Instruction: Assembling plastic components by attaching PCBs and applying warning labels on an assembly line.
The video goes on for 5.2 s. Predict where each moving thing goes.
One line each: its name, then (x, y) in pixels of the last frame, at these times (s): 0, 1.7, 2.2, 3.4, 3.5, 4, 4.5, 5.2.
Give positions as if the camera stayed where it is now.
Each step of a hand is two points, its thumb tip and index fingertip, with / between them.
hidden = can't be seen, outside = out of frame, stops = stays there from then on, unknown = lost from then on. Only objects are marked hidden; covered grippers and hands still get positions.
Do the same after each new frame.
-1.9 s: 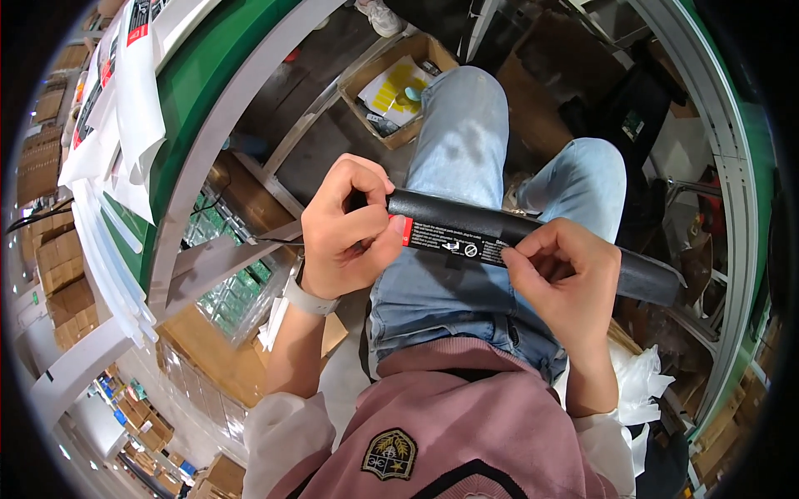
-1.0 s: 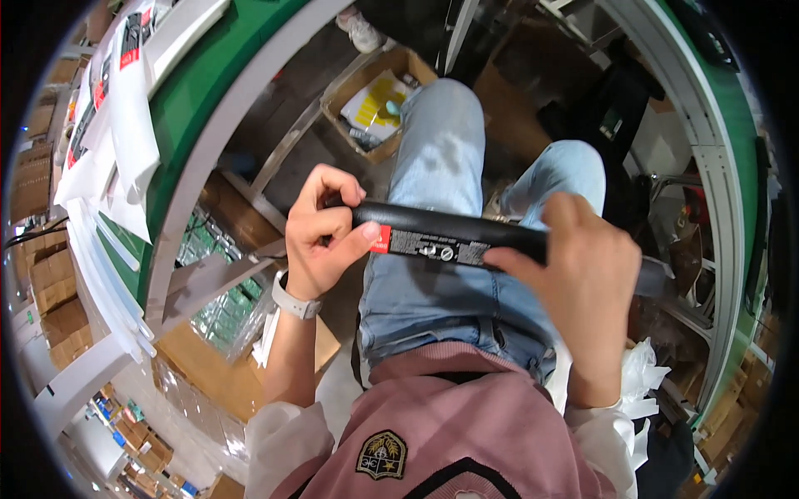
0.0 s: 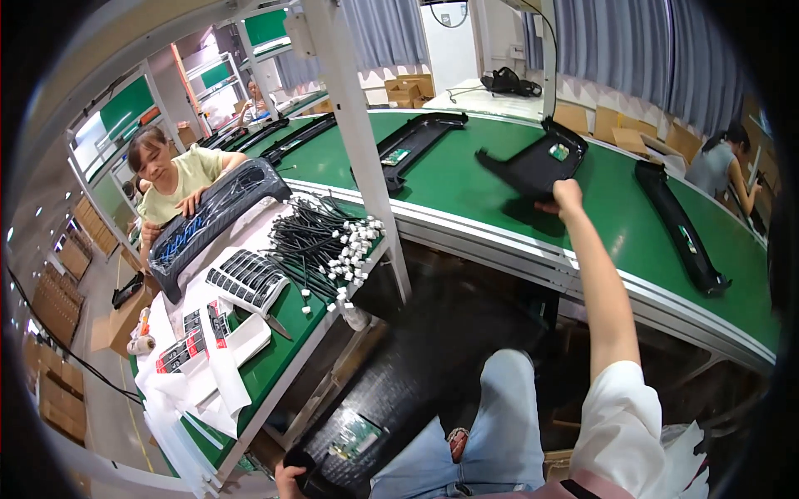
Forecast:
black plastic housing with circuit board: (381, 405) (526, 180) stops
black plastic housing with circuit board: (539, 162) (458, 443) (460, 441) (460, 441) (460, 441) (463, 442) (461, 445) (448, 448)
black cable with white connectors: hidden hidden (296, 205) (334, 465) (341, 465) (335, 446) (338, 444) (344, 439)
left hand: (299, 465)/(298, 451) (385, 431)/(385, 422) (334, 395)/(341, 393) (414, 457)/(415, 445) (411, 461)/(414, 449) (409, 457)/(407, 452) (416, 453)/(419, 443) (202, 313)/(186, 301)
right hand: (556, 183)/(548, 187) (375, 274)/(368, 269) (319, 203)/(331, 206) (421, 449)/(428, 448) (418, 455)/(426, 454) (447, 436)/(451, 426) (452, 433)/(460, 428) (406, 406)/(401, 396)

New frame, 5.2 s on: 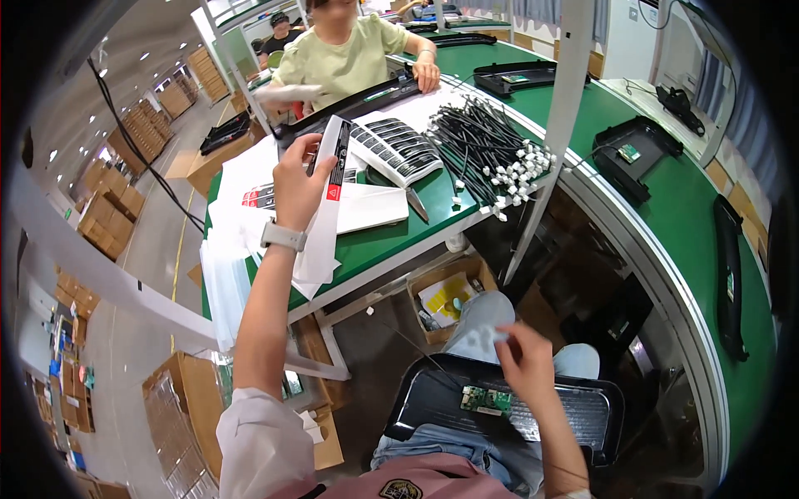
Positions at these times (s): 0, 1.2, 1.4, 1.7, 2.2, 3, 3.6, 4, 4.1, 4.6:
black plastic housing with circuit board: (506, 405) (506, 405) (506, 405) (506, 405) (513, 388) (499, 408) (495, 420) (495, 424) stops
black and red warning label: (338, 160) (483, 281) (480, 263) (541, 281) (585, 337) (472, 407) (462, 414) stops
white label backing sheet: (325, 206) (463, 277) (395, 260) (322, 200) (331, 206) stops
left hand: (332, 158)/(319, 140) (475, 288)/(472, 273) (398, 181)/(394, 185) (301, 143)/(283, 144) (459, 346)/(455, 336) (442, 396)/(430, 396) (431, 396)/(423, 399) (431, 401)/(414, 402) (430, 403)/(404, 403) (430, 402)/(399, 402)
right hand: (498, 344)/(500, 332) (504, 283)/(510, 275) (535, 286)/(545, 282) (543, 361)/(555, 316) (577, 394)/(585, 372) (509, 415)/(513, 412) (499, 422)/(503, 420) stops

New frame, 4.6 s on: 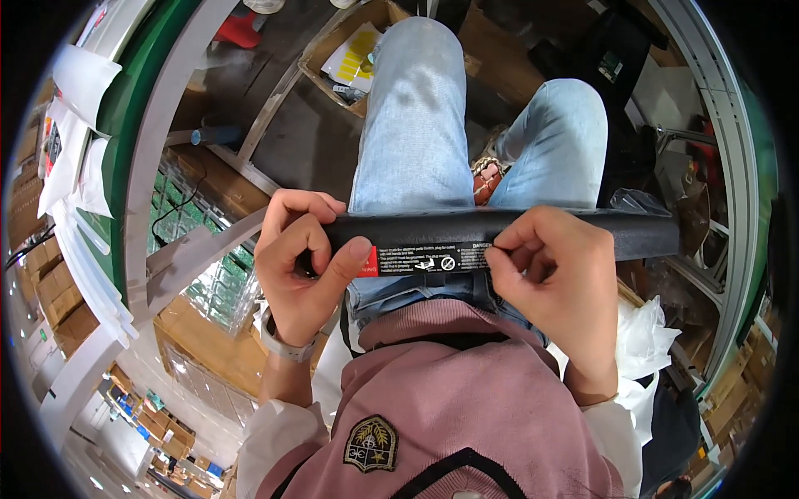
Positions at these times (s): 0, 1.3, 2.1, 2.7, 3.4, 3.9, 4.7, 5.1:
black plastic housing with circuit board: (493, 241) (495, 244) (532, 215) hidden hidden hidden hidden hidden
black plastic housing with circuit board: hidden hidden hidden hidden hidden hidden (469, 161) (494, 167)
black and red warning label: (427, 259) (424, 266) (406, 217) hidden hidden hidden hidden hidden
left hand: (367, 244)/(318, 269) (363, 244)/(329, 275) (333, 195)/(309, 223) unknown
right hand: (498, 252)/(513, 250) (506, 275)/(482, 250) (637, 224)/(640, 195) (753, 213)/(757, 204) unknown

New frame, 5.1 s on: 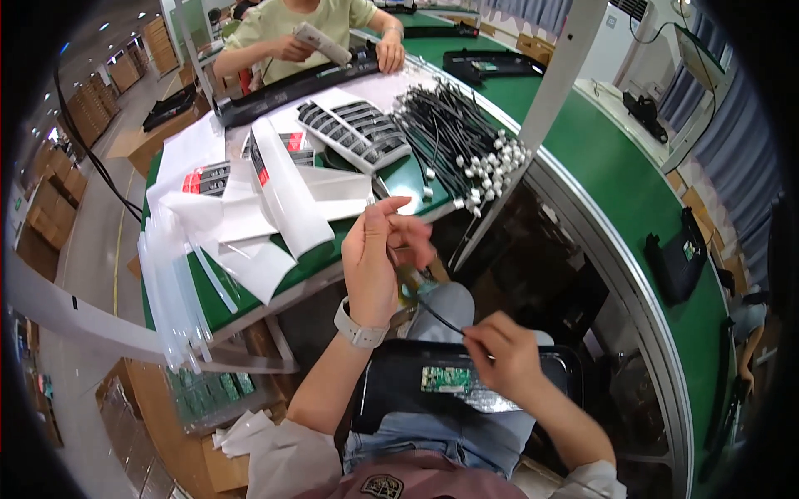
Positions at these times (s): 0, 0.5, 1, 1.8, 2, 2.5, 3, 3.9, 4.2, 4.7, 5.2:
black and red warning label: (256, 160) (256, 160) (256, 160) (256, 160) (256, 160) hidden hidden (138, 378) (173, 444) (188, 420) (368, 416)
white label backing sheet: (287, 190) (287, 190) (287, 190) (287, 190) (287, 190) (374, 203) (474, 259) (367, 334) (264, 414) (227, 411) (227, 411)
black cable with white connectors: (434, 312) (460, 371) (360, 363) (372, 350) stops
left hand: (374, 209)/(404, 204) (460, 380)/(451, 369) (407, 379)/(409, 371) (430, 347)/(436, 336) (272, 175)/(238, 171) (355, 213)/(350, 189) (416, 302)/(411, 279) (151, 418)/(154, 417) (181, 464)/(184, 462) (213, 445)/(210, 445) (322, 440)/(327, 445)
right hand: (467, 336)/(469, 328) (468, 377)/(474, 374) (443, 381)/(452, 377) (459, 377)/(469, 367) (466, 376)/(471, 360) (435, 291)/(440, 263) (428, 306)/(438, 276) (380, 373)/(368, 360) (253, 428)/(235, 421) (253, 404)/(265, 407) (428, 381)/(408, 384)

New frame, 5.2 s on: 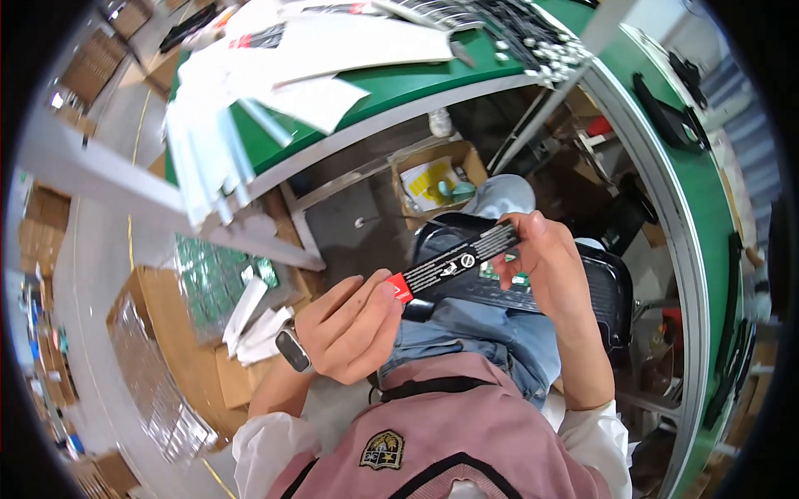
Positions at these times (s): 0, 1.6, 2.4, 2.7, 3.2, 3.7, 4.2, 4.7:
black plastic housing with circuit board: (522, 274) (541, 282) (533, 284) (533, 282) (529, 284) (549, 294) (560, 275) (692, 171)
black and red warning label: (452, 262) (519, 260) (502, 266) (499, 265) (496, 265) (508, 264) (513, 225) hidden
left hand: (384, 302)/(392, 305) (473, 257)/(460, 253) (466, 254)/(449, 256) (463, 257)/(439, 256) (459, 255)/(434, 252) (462, 245)/(452, 236) (446, 194)/(444, 182) (454, 211)/(454, 206)
right hand: (526, 219)/(490, 235) (544, 284)/(550, 282) (526, 284)/(542, 293) (524, 288)/(540, 295) (520, 288)/(539, 294) (502, 297)/(497, 264) (645, 333)/(648, 313) (701, 212)/(699, 210)

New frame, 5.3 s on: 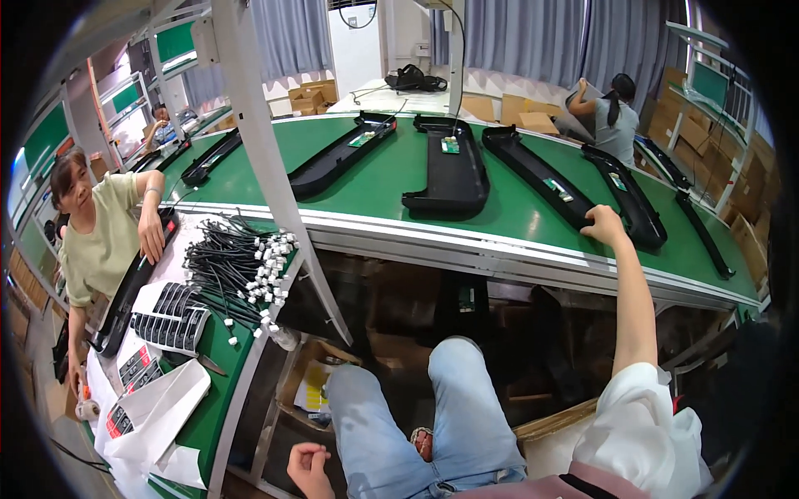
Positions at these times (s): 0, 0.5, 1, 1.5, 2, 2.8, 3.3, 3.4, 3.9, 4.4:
black plastic housing with circuit board: (547, 181) (547, 233) (415, 451) (412, 451) (433, 441) stops
black cable with white connectors: hidden hidden hidden hidden (249, 373) (372, 457) (307, 492) (308, 484) (318, 469) (328, 481)
left hand: (323, 447)/(323, 445) (535, 317)/(496, 273) (359, 456)/(378, 429) (345, 451)/(345, 437) (215, 382)/(240, 361) (371, 464)/(370, 451) (371, 479)/(370, 473) (374, 477)/(372, 470) (379, 485)/(374, 479) (291, 447)/(285, 434)
right hand: (586, 229)/(592, 216) (529, 383)/(535, 378) (400, 436)/(393, 434) (224, 300)/(229, 294) (295, 378)/(303, 377) (379, 454)/(393, 458) (402, 460)/(404, 445) (412, 449)/(412, 437) (414, 448)/(414, 439) (415, 440)/(414, 432)

